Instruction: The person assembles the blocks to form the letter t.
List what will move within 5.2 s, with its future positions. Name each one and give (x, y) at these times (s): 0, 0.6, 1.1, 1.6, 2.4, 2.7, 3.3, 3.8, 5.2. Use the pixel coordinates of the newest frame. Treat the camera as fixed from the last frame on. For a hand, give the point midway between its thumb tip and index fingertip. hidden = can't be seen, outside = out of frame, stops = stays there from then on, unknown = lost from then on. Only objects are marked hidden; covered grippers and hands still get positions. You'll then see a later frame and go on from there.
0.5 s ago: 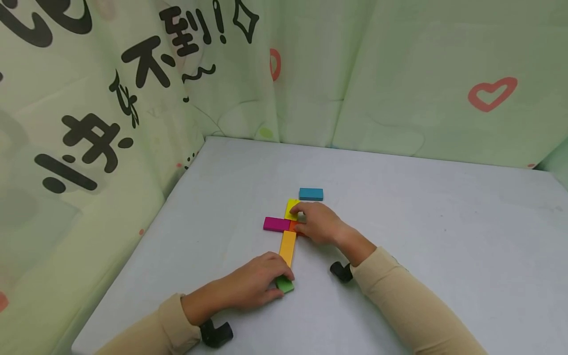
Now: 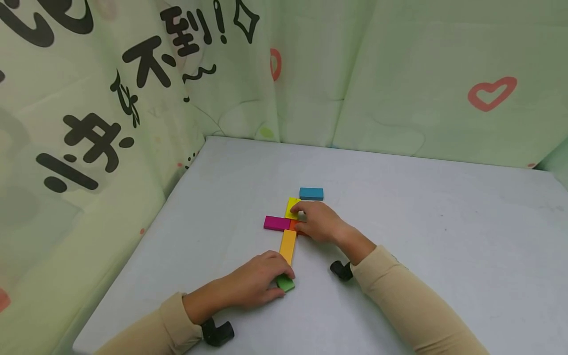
blue rectangular block: (311, 193) (311, 193) (311, 194) (311, 193) (317, 194) (317, 204) (315, 241) (310, 279) (307, 305)
left hand: (298, 285) (294, 244) (296, 231) stops
right hand: (300, 220) (319, 199) (323, 195) (323, 193) (329, 193) (330, 204) (329, 241) (322, 277) (318, 306)

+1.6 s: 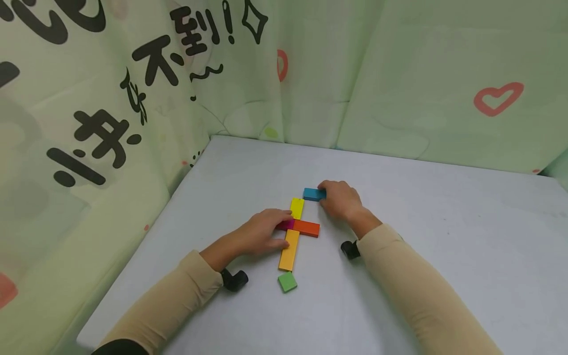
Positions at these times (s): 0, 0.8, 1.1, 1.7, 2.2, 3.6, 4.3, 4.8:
blue rectangular block: (315, 194) (321, 195) (321, 205) (319, 242) (313, 279) (310, 305) (309, 301) hidden
right hand: (326, 194) (333, 194) (334, 205) (332, 242) (326, 278) (320, 307) (320, 305) unknown

